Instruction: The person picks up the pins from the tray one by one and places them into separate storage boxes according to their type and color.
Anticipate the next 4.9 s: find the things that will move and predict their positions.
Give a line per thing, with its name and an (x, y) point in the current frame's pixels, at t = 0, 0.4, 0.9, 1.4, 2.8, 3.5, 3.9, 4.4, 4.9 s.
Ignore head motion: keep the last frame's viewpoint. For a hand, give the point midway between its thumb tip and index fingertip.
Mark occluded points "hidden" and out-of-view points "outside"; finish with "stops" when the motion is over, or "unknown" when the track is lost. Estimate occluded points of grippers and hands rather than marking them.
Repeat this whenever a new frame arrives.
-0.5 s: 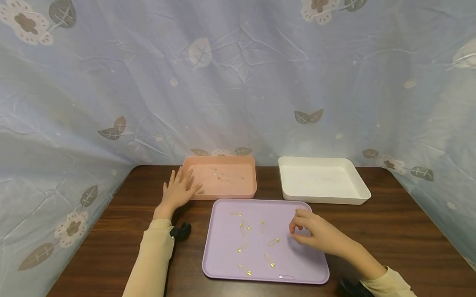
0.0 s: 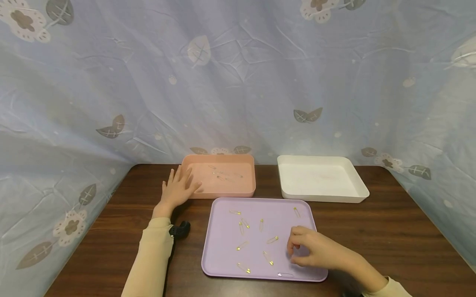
silver safety pin: (286, 275) (286, 275) (283, 270) (285, 259) (277, 229) (267, 211) (263, 201) (252, 187) (244, 175)
right hand: (290, 257) (289, 271) (288, 268) (290, 258) (285, 229) (273, 211) (268, 201) (259, 187) (250, 179)

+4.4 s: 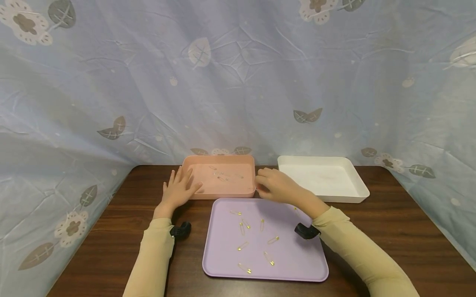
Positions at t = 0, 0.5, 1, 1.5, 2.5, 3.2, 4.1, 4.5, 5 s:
silver safety pin: (253, 187) (245, 176) (239, 167) (234, 164) (229, 176) stops
right hand: (259, 188) (251, 180) (243, 171) (238, 165) (240, 163) (259, 168) (304, 178) (320, 182) (338, 177)

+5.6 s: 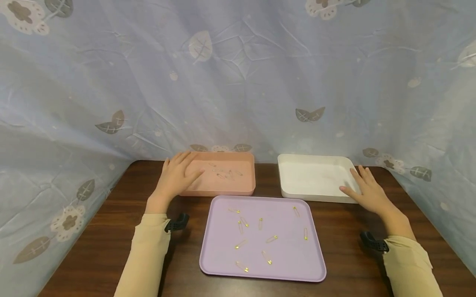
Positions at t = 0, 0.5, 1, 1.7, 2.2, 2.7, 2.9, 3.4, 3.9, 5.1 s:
gold safety pin: (234, 211) (234, 211) (234, 211) (234, 211) (234, 211) (236, 212) (235, 214) (235, 215) (234, 213) (255, 196)
left hand: (201, 162) (217, 177) (228, 200) (230, 211) (230, 214) (230, 214) (230, 213) (228, 214) (227, 213) (247, 194)

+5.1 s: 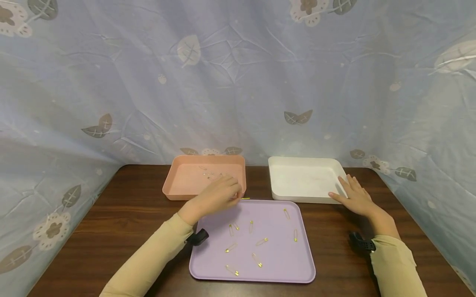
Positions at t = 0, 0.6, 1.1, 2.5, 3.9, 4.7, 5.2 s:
gold safety pin: (245, 199) (267, 183) (282, 170) (309, 160) hidden (303, 172) (303, 172)
left hand: (237, 196) (259, 183) (274, 169) (303, 158) (309, 158) (286, 161) (266, 171)

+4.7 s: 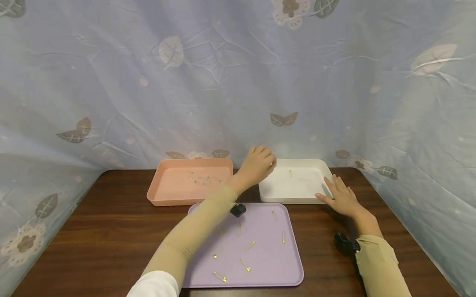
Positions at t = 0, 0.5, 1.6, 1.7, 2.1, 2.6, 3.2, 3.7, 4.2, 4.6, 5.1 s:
gold safety pin: (224, 231) (224, 231) (224, 231) (224, 231) (224, 231) (224, 231) (224, 231) (226, 230) (227, 225) (233, 222) (241, 218)
left hand: (273, 163) (253, 174) (225, 200) (225, 202) (225, 212) (220, 221) (220, 226) (218, 227) (219, 224) (223, 218) (233, 209)

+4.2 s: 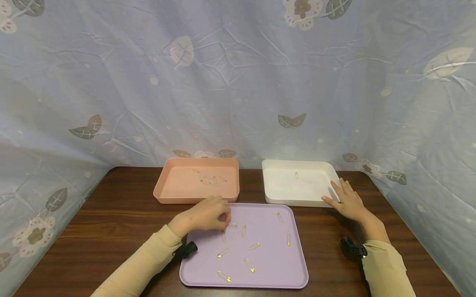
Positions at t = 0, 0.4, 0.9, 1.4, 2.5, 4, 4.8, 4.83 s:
gold safety pin: (233, 225) (238, 222) (246, 218) (256, 209) (285, 179) hidden hidden hidden
left hand: (224, 224) (229, 218) (238, 209) (248, 202) (276, 178) (278, 163) stops

